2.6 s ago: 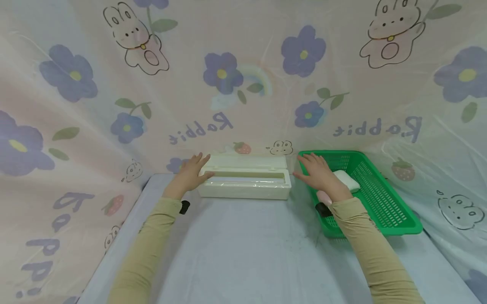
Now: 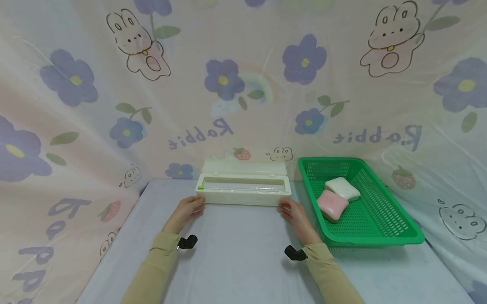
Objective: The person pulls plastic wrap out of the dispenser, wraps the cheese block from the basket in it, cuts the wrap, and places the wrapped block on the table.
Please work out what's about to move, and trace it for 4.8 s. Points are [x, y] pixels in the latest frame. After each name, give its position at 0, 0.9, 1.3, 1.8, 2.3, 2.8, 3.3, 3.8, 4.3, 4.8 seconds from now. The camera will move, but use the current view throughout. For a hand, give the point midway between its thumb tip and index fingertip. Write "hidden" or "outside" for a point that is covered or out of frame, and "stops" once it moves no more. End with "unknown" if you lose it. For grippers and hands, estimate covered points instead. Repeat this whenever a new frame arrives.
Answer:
clear plastic wrap sheet: [243, 193] [243, 195] [244, 196] [244, 192] [245, 185] [246, 181] [245, 179] [246, 176] [245, 172] [245, 170]
left hand: [204, 200] [209, 201] [209, 199] [208, 190] [208, 178] [208, 172] [206, 167] [207, 160] [206, 152] [204, 150]
right hand: [285, 203] [286, 200] [285, 199] [285, 188] [286, 178] [287, 173] [287, 167] [289, 160] [290, 154] [290, 153]

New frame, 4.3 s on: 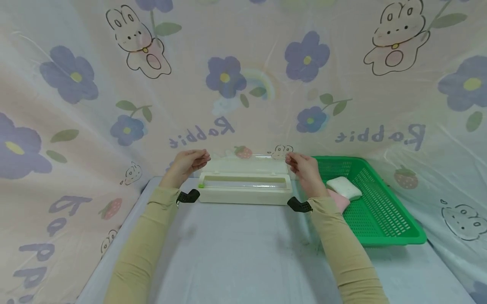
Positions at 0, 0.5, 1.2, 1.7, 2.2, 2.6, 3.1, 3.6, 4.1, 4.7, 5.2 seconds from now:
clear plastic wrap sheet: [247, 171] [247, 170] [246, 167] [247, 164] [248, 160] [247, 158] [248, 156] [248, 158] [248, 164] [249, 212] [246, 240]
left hand: [207, 152] [205, 149] [203, 141] [203, 134] [203, 126] [203, 120] [201, 113] [201, 114] [194, 137] [206, 233] [199, 278]
right hand: [292, 153] [292, 152] [295, 141] [297, 135] [300, 128] [301, 122] [303, 115] [306, 117] [313, 140] [305, 224] [299, 275]

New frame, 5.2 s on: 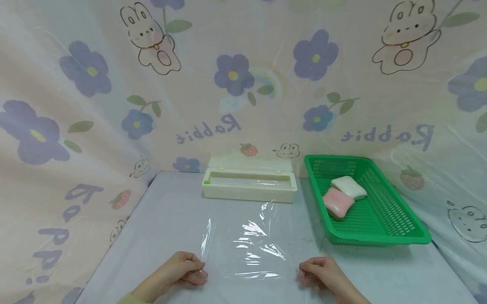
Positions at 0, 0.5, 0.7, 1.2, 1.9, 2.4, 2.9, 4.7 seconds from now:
right hand: [302, 270] [301, 285] [301, 287] [306, 287] [323, 229] [365, 185] [371, 188] [354, 192]

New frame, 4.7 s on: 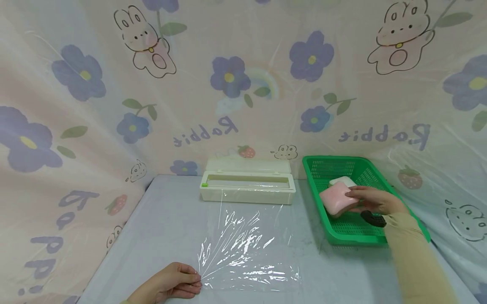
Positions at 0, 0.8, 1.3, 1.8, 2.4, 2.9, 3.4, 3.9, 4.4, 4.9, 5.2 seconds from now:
pink and orange square cheese block: [338, 198] [329, 172] [285, 200] [253, 239] [248, 249] stops
right hand: [353, 193] [346, 172] [300, 196] [266, 238] [258, 248] [260, 250] [273, 251] [296, 276] [298, 284] [298, 263] [294, 257]

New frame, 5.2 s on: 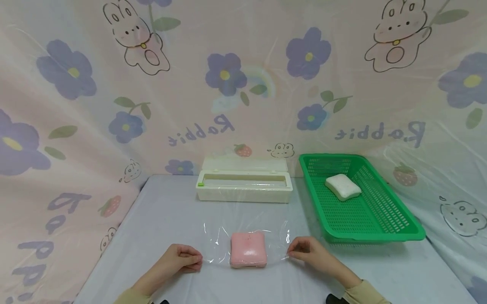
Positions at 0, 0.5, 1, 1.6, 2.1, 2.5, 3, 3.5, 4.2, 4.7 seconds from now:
clear plastic wrap sheet: [247, 235] [246, 232] [246, 233] [246, 233] [247, 231] [248, 230] [248, 223] [247, 218] [247, 215] [247, 213]
pink and orange square cheese block: [248, 250] [248, 250] [248, 250] [247, 247] [248, 246] [249, 244] [249, 228] [248, 221] [248, 217] [249, 214]
left hand: [202, 261] [205, 254] [199, 252] [237, 268] [240, 259] [241, 252] [239, 228] [238, 210] [225, 212] [215, 211]
right hand: [291, 256] [290, 253] [293, 252] [266, 267] [260, 263] [260, 252] [260, 228] [261, 212] [267, 213] [281, 213]

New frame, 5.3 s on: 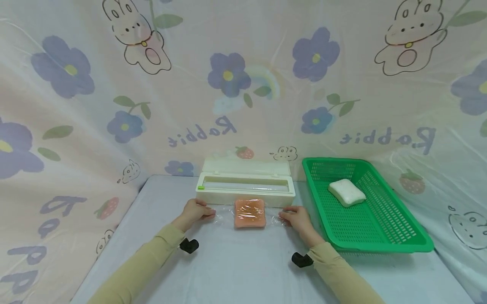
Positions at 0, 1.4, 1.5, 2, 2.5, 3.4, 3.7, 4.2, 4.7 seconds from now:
left hand: [212, 210] [211, 208] [210, 207] [200, 199] [203, 186] stops
right hand: [284, 213] [283, 217] [283, 216] [288, 215] [287, 201] [220, 174] [209, 178] [202, 185] [204, 186]

